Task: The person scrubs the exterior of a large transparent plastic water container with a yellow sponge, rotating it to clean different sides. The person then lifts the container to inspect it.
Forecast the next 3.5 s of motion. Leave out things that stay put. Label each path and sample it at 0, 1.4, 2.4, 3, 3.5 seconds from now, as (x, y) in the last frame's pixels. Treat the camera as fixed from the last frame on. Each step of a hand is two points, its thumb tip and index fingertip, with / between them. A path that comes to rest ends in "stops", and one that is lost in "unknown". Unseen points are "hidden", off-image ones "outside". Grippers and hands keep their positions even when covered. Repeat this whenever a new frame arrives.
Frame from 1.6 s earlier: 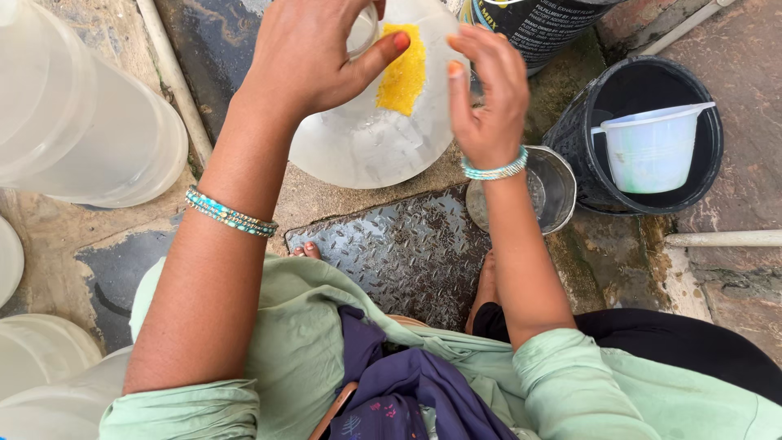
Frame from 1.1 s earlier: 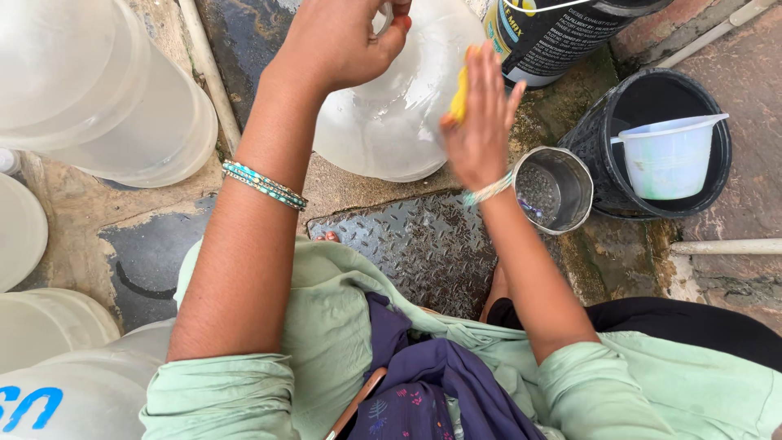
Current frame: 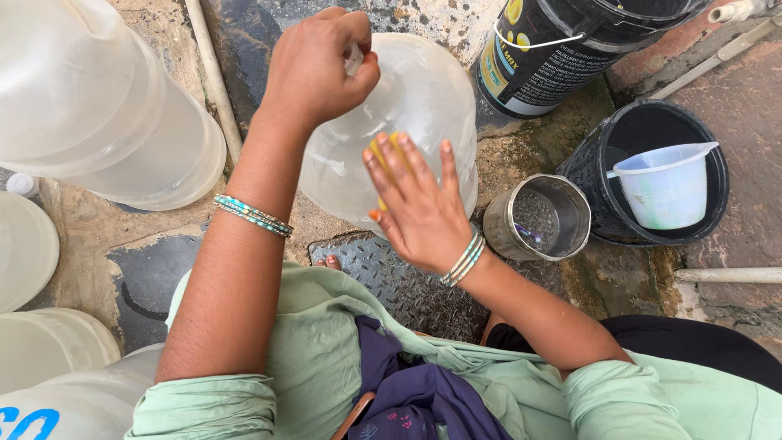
large transparent plastic water container: (389, 125) (379, 138) (390, 134) (401, 132) (415, 126)
yellow sponge: (386, 153) (428, 119) (465, 125) (480, 144) (482, 112)
left hand: (370, 57)/(359, 51) (342, 64)/(332, 55) (339, 67)/(331, 56) (323, 69)/(316, 64) (340, 65)/(335, 54)
right hand: (384, 196)/(381, 140) (414, 172)/(436, 98) (462, 169)/(470, 117) (481, 176)/(479, 134) (500, 163)/(477, 111)

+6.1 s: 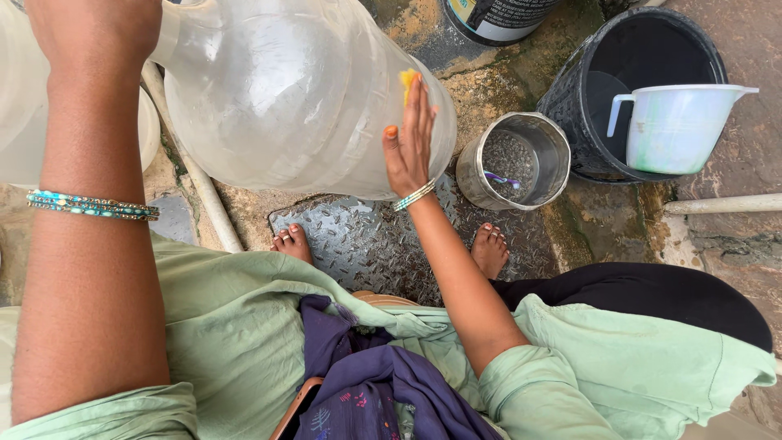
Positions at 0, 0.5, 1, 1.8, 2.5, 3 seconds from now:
large transparent plastic water container: hidden hidden (297, 89) (271, 90) (248, 91) (253, 89)
yellow sponge: (409, 84) (397, 90) (386, 56) (316, 46) (294, 90) outside
right hand: (394, 132)/(420, 81) (382, 151)/(404, 97) (411, 72)/(391, 37) (309, 170)/(333, 63) (273, 195)/(297, 97) (253, 52)/outside

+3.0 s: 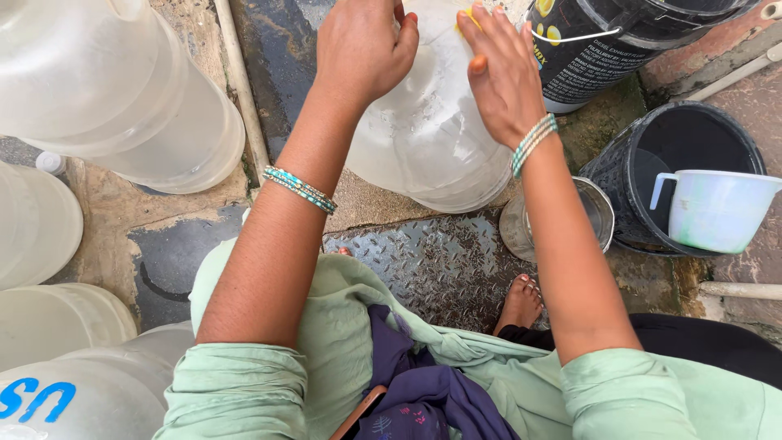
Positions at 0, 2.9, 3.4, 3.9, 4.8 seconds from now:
large transparent plastic water container: (430, 104) hidden hidden (419, 122) (423, 121)
yellow sponge: (468, 21) (525, 137) (532, 133) (538, 129) (526, 178)
right hand: (468, 74)/(460, 23) (544, 144)/(530, 125) (549, 170)/(498, 168) (551, 137)/(538, 120) (549, 180)/(528, 178)

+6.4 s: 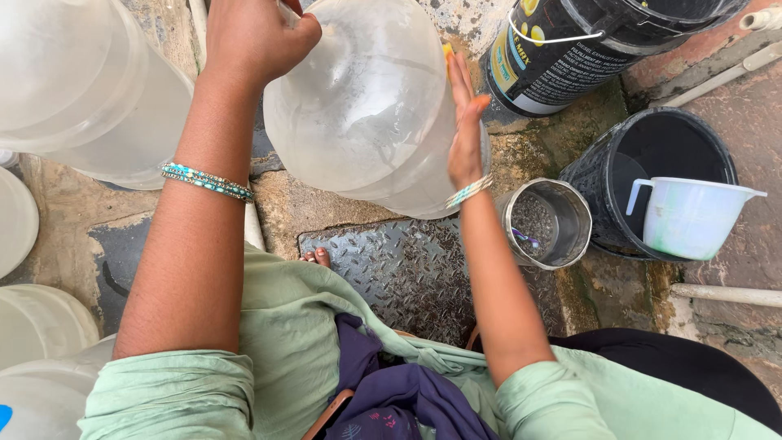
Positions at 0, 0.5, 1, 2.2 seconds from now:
large transparent plastic water container: (373, 104) (377, 106) (381, 107) (412, 108)
yellow sponge: (447, 53) (378, 164) (361, 161) (361, 153)
left hand: (302, 27)/(293, 15) (317, 21)/(300, 15) (337, 10)/(317, 21) (388, 28)/(373, 6)
right hand: (478, 110)/(457, 59) (338, 235)/(377, 160) (317, 232)/(341, 151) (313, 227)/(333, 149)

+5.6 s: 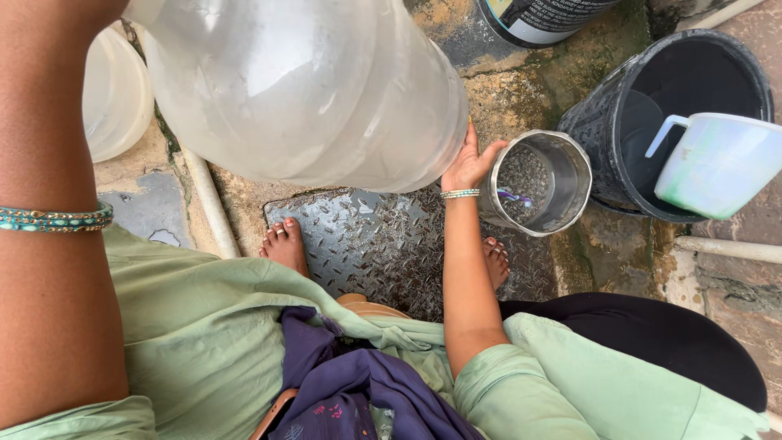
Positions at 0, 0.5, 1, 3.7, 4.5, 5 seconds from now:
large transparent plastic water container: hidden hidden (349, 60) (275, 62) (232, 55) (249, 57)
yellow sponge: hidden (431, 69) (444, 97) (297, 123) (290, 18) (207, 88)
right hand: (507, 142)/(466, 115) (443, 148)/(453, 71) (415, 169)/(442, 98) (255, 203)/(280, 117) (238, 100)/(268, 18) (147, 154)/(143, 80)

